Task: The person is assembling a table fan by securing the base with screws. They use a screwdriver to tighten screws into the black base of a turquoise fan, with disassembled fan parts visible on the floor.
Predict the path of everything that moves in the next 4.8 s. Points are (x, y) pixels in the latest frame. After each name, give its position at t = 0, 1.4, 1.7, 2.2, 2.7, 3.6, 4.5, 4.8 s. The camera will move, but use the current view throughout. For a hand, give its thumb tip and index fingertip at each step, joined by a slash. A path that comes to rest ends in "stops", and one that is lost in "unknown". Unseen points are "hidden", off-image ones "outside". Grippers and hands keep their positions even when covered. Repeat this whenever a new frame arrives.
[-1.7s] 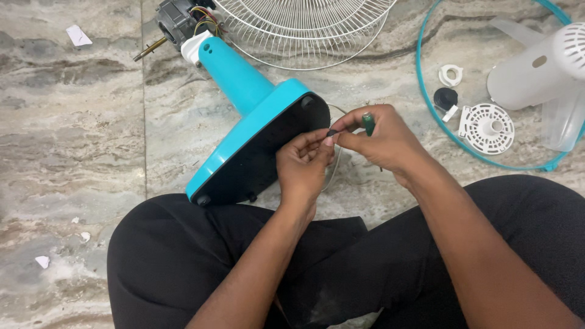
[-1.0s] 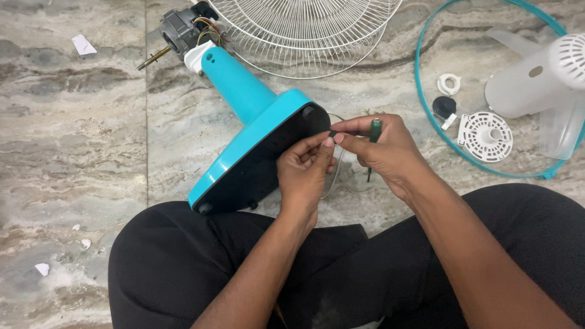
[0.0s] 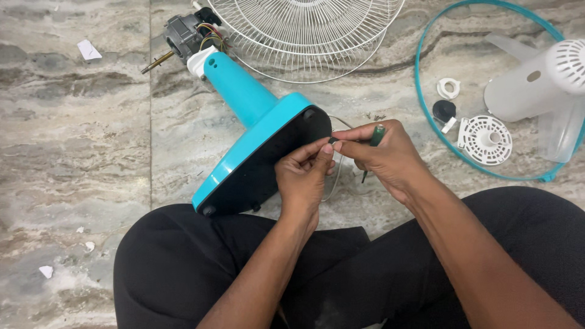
green screwdriver: (375, 142) (373, 140) (375, 136) (367, 116) (360, 121) (352, 125) (353, 126) (365, 116)
small black rubber foot: (333, 141) (331, 147) (330, 147) (331, 152) stops
right hand: (337, 148)/(332, 139) (336, 150)/(332, 141) (346, 140)/(341, 130) (361, 103)/(364, 106) (349, 113)/(355, 110) (334, 129)/(342, 127) (335, 132)/(344, 130) (354, 110)/(361, 110)

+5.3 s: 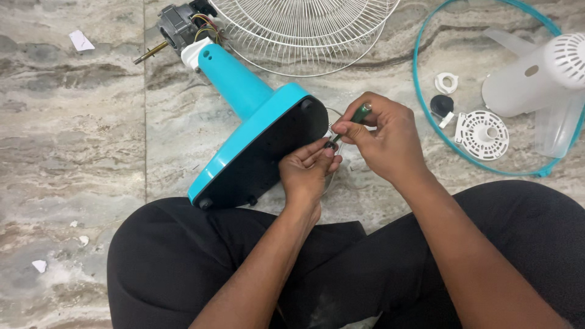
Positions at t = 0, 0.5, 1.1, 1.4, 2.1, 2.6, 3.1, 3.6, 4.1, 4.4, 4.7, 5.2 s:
green screwdriver: (355, 120) (384, 104) (388, 116) (382, 120) (420, 98) (429, 100) (456, 85) (381, 125) (368, 132) stops
small black rubber foot: (331, 146) (341, 146) (343, 145) (346, 147) (341, 149) (347, 154) (345, 146) (347, 152) stops
small metal screw: hidden hidden hidden hidden (386, 106) (391, 112) (412, 94) (357, 142) (348, 151) stops
left hand: (332, 151)/(330, 142) (342, 146)/(343, 146) (342, 147)/(346, 143) (342, 142)/(350, 147) (339, 148)/(345, 146) (352, 158)/(346, 155) (349, 152)/(346, 150) (349, 155)/(347, 152) stops
right hand: (335, 125)/(344, 124) (366, 110)/(369, 111) (383, 138)/(401, 121) (389, 130)/(392, 125) (389, 109)/(390, 101) (392, 117)/(398, 112) (412, 96)/(413, 92) (362, 145)/(361, 141) (351, 155)/(353, 152) (353, 155)/(354, 150) stops

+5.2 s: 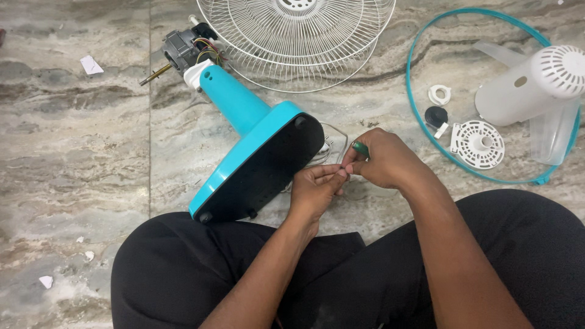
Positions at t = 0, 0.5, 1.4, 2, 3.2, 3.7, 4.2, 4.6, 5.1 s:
green screwdriver: (360, 149) (361, 150) (359, 146) (357, 148) (350, 143) stops
small black rubber foot: (344, 168) (343, 169) (340, 165) (339, 166) (329, 162) (328, 159) stops
left hand: (346, 173)/(346, 169) (346, 173)/(346, 171) (343, 170)/(343, 166) (343, 171)/(343, 168) (330, 163)/(335, 157) (327, 163)/(334, 159) (329, 161)/(331, 156) stops
right hand: (350, 173)/(353, 165) (349, 173)/(351, 166) (346, 167)/(347, 163) (344, 171)/(346, 164) (333, 165)/(336, 157) (331, 165)/(335, 160) (329, 163)/(333, 154) stops

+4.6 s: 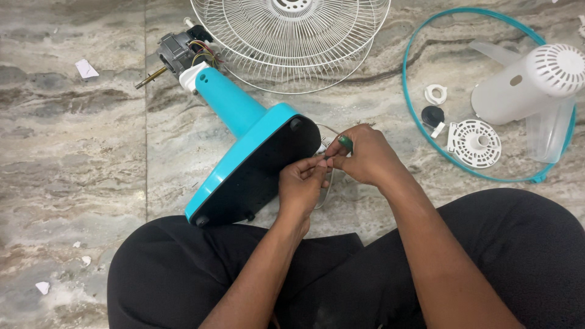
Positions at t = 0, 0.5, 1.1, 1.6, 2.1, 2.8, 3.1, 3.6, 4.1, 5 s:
small black rubber foot: (325, 159) (327, 159) (330, 157) (329, 157) (329, 156) (328, 156) (340, 158) (333, 152) (327, 154) (305, 138)
turquoise fan stand with black base and motor: (250, 149) (250, 149) (250, 149) (250, 149) (250, 149) (250, 149) (250, 149) (250, 149) (259, 150) (236, 140)
left hand: (327, 162)/(330, 157) (328, 162)/(328, 156) (331, 163)/(330, 158) (329, 160)/(327, 155) (329, 160)/(326, 154) (325, 159)/(327, 151) (335, 170)/(332, 165) (336, 167)/(334, 158) (286, 156)/(256, 119) (227, 137)/(195, 115)
right hand: (329, 164)/(331, 156) (331, 163)/(332, 156) (333, 164)/(336, 158) (332, 162)/(334, 156) (333, 160)/(334, 154) (331, 160)/(331, 153) (345, 162)/(347, 153) (335, 154)/(337, 149) (330, 159)/(331, 153) (306, 143)/(307, 135)

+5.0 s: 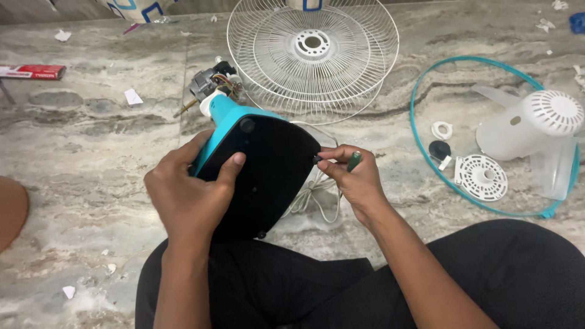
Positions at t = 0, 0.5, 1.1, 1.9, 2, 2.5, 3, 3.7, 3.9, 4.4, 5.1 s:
green screwdriver: (352, 164) (351, 162) (345, 166) (355, 171) (357, 174) (364, 198) (357, 196) (358, 194) (356, 194) (353, 196) (344, 195)
turquoise fan stand with black base and motor: (249, 160) (246, 159) (242, 166) (241, 173) stops
left hand: (240, 156)/(211, 134) (237, 157)/(210, 133) (296, 151)/(287, 110) (306, 161)/(286, 136) (306, 161)/(287, 136) (311, 165)/(290, 136) (313, 168)/(294, 137) stops
right hand: (318, 165)/(319, 157) (316, 158)/(319, 153) (314, 157)/(318, 149) (333, 159)/(326, 156) (350, 155)/(345, 152) (363, 198)/(374, 194) (357, 200)/(361, 189) (358, 200)/(361, 189) (356, 201)/(360, 190) (355, 204)/(358, 192) (343, 203)/(347, 192)

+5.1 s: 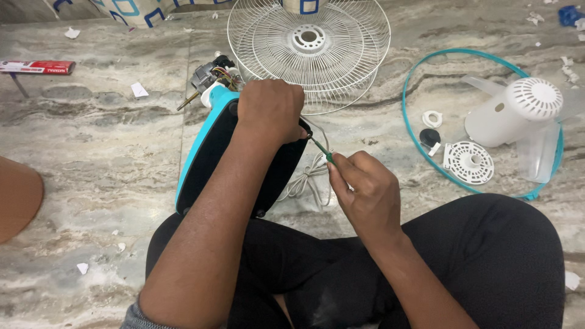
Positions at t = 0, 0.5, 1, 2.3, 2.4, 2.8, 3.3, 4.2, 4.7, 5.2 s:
small metal screw: (310, 136) (310, 136) (311, 137) (308, 139) (309, 137) (309, 138) (310, 139) (309, 139) (302, 128) (302, 127)
left hand: (303, 137)/(287, 112) (301, 137)/(288, 112) (302, 137)/(289, 112) (298, 138)/(291, 113) (298, 138)/(291, 112) (296, 135)/(290, 114) (297, 136)/(292, 113) (302, 137)/(293, 115) (281, 154)/(292, 105) (286, 146)/(296, 112)
right hand: (330, 165)/(333, 154) (331, 162)/(338, 153) (329, 159)/(339, 163) (332, 158)/(338, 160) (332, 155)/(340, 163) (331, 165)/(335, 158) (329, 158)/(337, 167) (327, 158)/(333, 159) (320, 157)/(328, 150) (316, 159)/(320, 149)

